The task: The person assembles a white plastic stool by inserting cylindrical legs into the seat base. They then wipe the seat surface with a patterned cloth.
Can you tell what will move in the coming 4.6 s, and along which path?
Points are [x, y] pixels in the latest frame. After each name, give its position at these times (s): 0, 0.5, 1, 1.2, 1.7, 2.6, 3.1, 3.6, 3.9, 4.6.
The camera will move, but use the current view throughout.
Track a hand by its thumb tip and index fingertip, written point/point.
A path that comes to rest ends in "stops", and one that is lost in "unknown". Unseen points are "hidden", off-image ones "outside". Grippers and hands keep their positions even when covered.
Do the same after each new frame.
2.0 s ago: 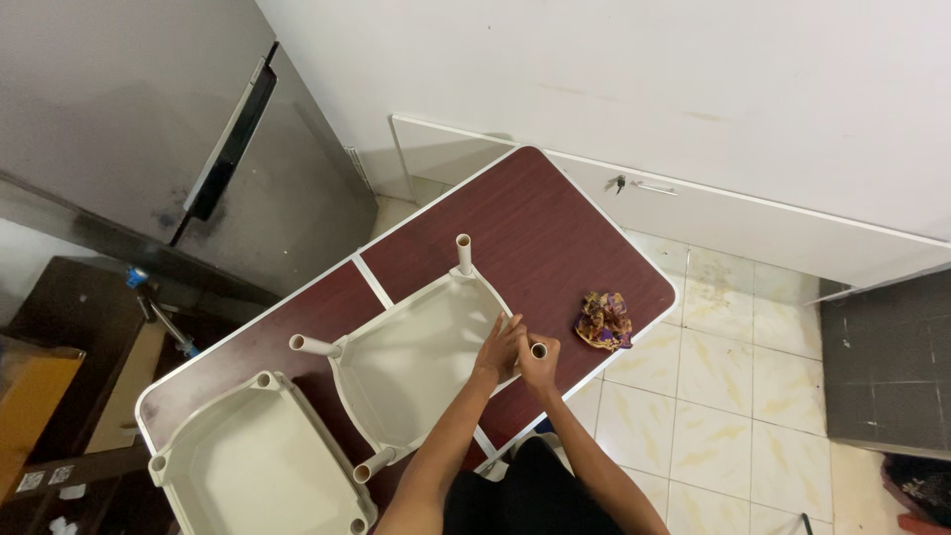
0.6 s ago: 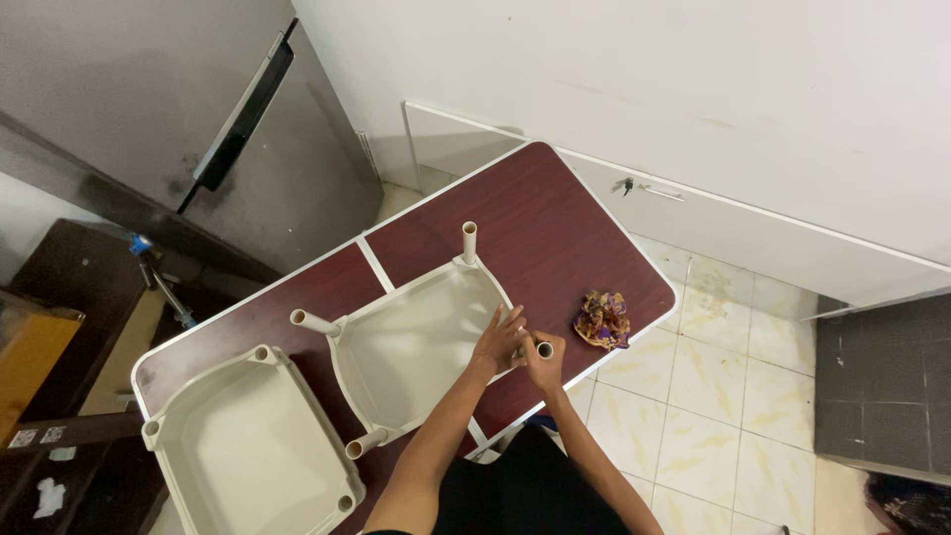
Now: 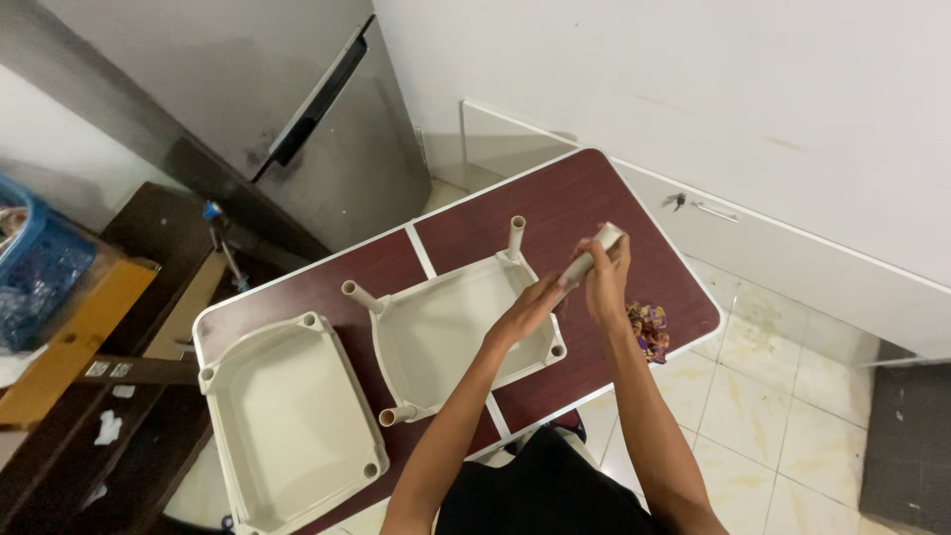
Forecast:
white cylindrical plastic leg: [588, 257] [301, 334] [185, 431] [204, 451] [253, 452] [199, 477] [183, 509] stops
white cylindrical plastic leg: [397, 415] [397, 415] [397, 415] [397, 415] [397, 415] [397, 415] [377, 421] [384, 416] stops
left hand: [561, 278]/[569, 292] [431, 284]/[434, 276] [302, 391]/[294, 376] [304, 426]/[289, 410] [329, 437]/[320, 420] [314, 421]/[304, 403] [376, 429]/[357, 397] [390, 413]/[366, 390] [387, 415]/[377, 401] [385, 418]/[380, 410]
right hand: [586, 242]/[593, 228] [429, 272]/[423, 253] [293, 377]/[302, 358] [294, 415]/[299, 385] [318, 439]/[333, 418] [265, 391]/[258, 362] [328, 441]/[324, 426] [336, 460]/[355, 446] [338, 451]/[366, 439] [342, 435]/[362, 444]

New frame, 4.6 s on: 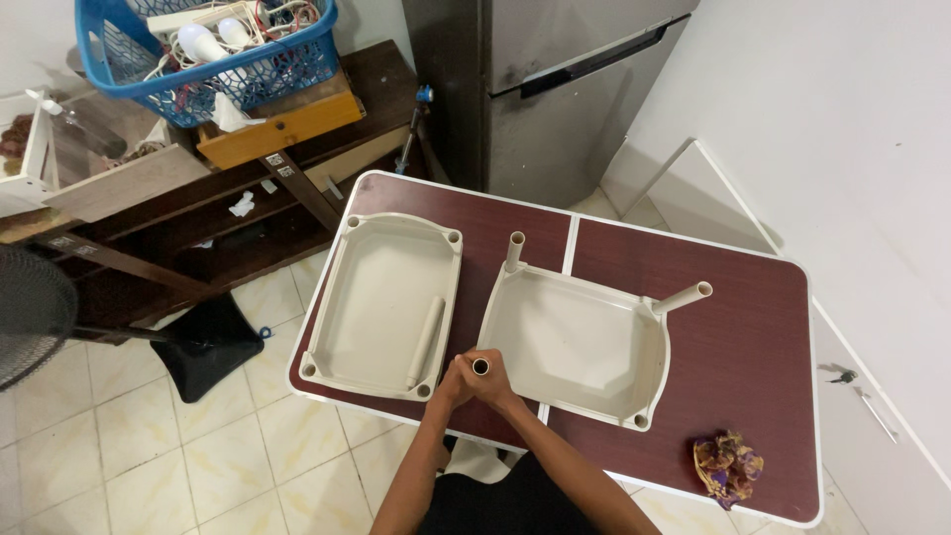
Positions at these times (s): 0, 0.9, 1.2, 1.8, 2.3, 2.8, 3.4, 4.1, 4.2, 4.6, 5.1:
white cylindrical plastic leg: [480, 366] [484, 366] [477, 364] [483, 363] [481, 363] [509, 335] [505, 280] [424, 308] [425, 311] [428, 319] [434, 316]
left hand: [486, 367]/[485, 357] [486, 371]/[489, 360] [486, 370]/[487, 362] [483, 370]/[484, 363] [484, 376]/[479, 367] [510, 366]/[498, 329] [498, 316]/[501, 309] [425, 333]/[418, 316] [426, 335]/[419, 318] [425, 343]/[421, 320] [419, 335]/[412, 322]
right hand: [459, 358]/[469, 376] [456, 365]/[471, 374] [453, 364]/[458, 374] [458, 363]/[457, 371] [455, 358]/[474, 376] [495, 306]/[503, 316] [507, 298]/[515, 280] [427, 328]/[433, 313] [427, 331]/[433, 316] [423, 342]/[429, 330] [420, 340]/[430, 333]

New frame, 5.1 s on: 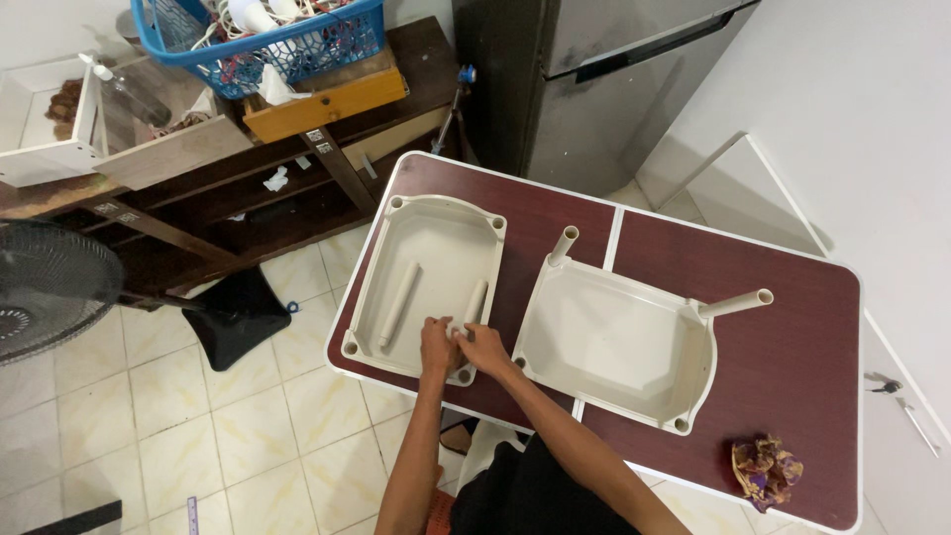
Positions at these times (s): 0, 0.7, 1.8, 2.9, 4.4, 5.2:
white cylindrical plastic leg: [737, 303] [737, 303] [737, 303] [773, 305] [744, 312] [761, 312]
left hand: [455, 327]/[450, 314] [448, 335]/[446, 314] [525, 247]/[521, 232] [740, 317]/[754, 284] [705, 328]/[709, 319] [716, 328]/[713, 315]
right hand: [457, 333]/[466, 325] [486, 329]/[483, 332] [562, 292]/[559, 276] [785, 301]/[810, 287] [763, 285]/[751, 304] [773, 281]/[770, 309]

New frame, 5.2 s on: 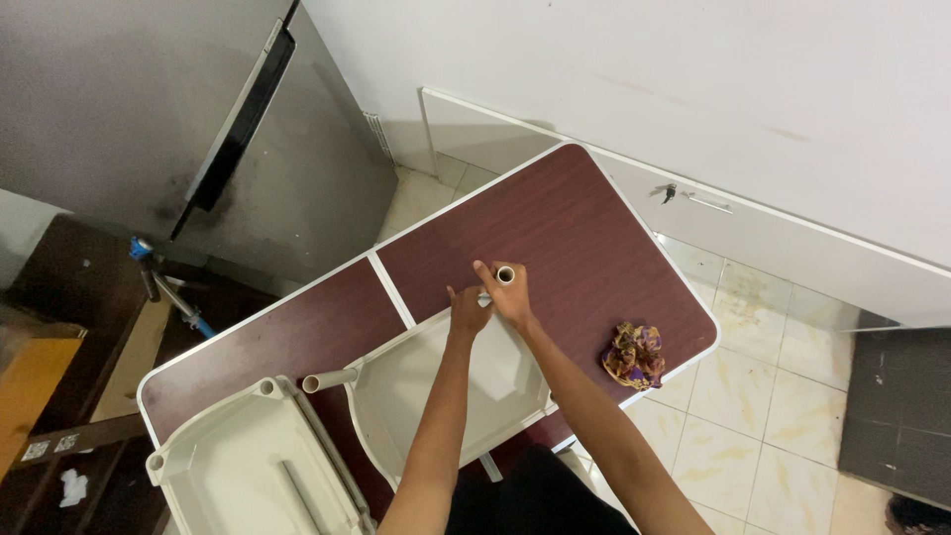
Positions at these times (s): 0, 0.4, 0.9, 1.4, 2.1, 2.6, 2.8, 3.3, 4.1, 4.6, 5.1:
white cylindrical plastic leg: [502, 279] [507, 267] [498, 236] [309, 345] [202, 520] [257, 502] [267, 504] [277, 493] [268, 514] [263, 529] [263, 529]
left hand: [498, 301]/[490, 291] [509, 298]/[498, 271] [491, 279]/[490, 267] [343, 374]/[329, 346] [229, 534]/[207, 525] [274, 518]/[258, 508] [286, 515]/[269, 506] [295, 510]/[286, 502] [268, 463]/[253, 457] [349, 386]/[317, 364] [359, 382]/[331, 361]
right hand: [477, 263]/[494, 287] [501, 258]/[509, 241] [506, 253]/[505, 229] [326, 369]/[323, 346] [220, 530]/[224, 503] [265, 512]/[272, 485] [272, 514]/[272, 479] [286, 502]/[287, 472] [222, 491]/[216, 468] [306, 401]/[308, 349] [320, 396]/[323, 376]

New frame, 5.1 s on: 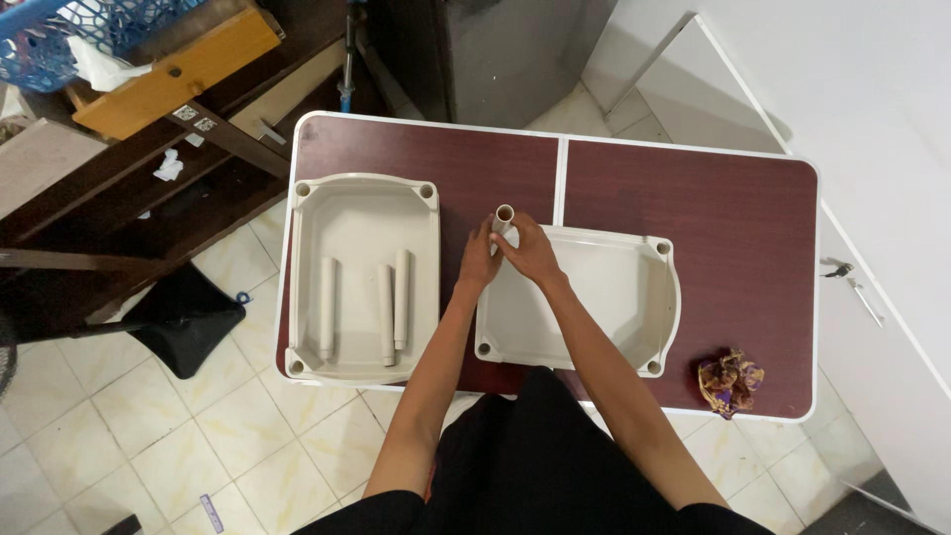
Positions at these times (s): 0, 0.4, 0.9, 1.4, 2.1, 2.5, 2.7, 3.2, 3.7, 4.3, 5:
left hand: [504, 246]/[493, 212] [497, 234]/[492, 211] [495, 233]/[493, 213] [490, 233]/[489, 218] [489, 238]/[486, 220] [490, 239]/[488, 218] [489, 240]/[488, 224] [494, 243]/[488, 232] [493, 241]/[489, 229] [490, 244]/[487, 225] [490, 242]/[487, 219]
right hand: [492, 236]/[499, 220] [489, 228]/[498, 215] [464, 227]/[470, 221] [475, 206]/[490, 227] [474, 211]/[492, 231] [476, 205]/[486, 230] [473, 213]/[491, 231] [474, 200]/[484, 231] [471, 210]/[489, 238] [477, 213]/[496, 235] [485, 211]/[496, 239]

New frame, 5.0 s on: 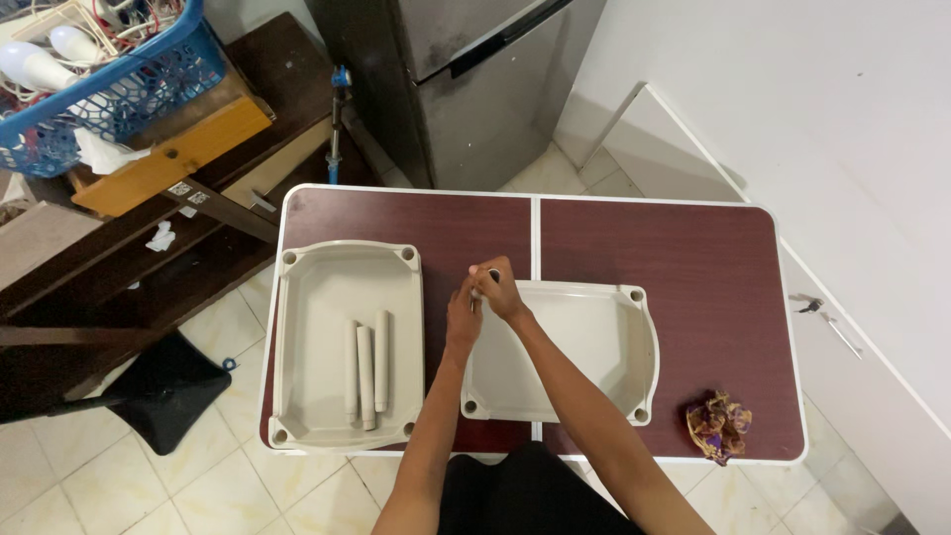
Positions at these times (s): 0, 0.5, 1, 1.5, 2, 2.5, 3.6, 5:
white cylindrical plastic leg: [489, 281] [524, 291] [588, 315] [574, 313] [422, 331] [390, 349] [401, 345] [396, 366]
left hand: [479, 296]/[475, 275] [484, 302]/[475, 274] [569, 319]/[587, 313] [566, 346]/[566, 323] [428, 359]/[420, 340] [396, 368]/[385, 356] [403, 364]/[395, 361] [483, 364]/[459, 334]
right hand: [472, 268]/[484, 294] [523, 275]/[528, 269] [601, 287]/[613, 262] [574, 321]/[579, 301] [423, 342]/[434, 322] [395, 364]/[401, 350] [395, 364]/[406, 345] [643, 370]/[665, 358]

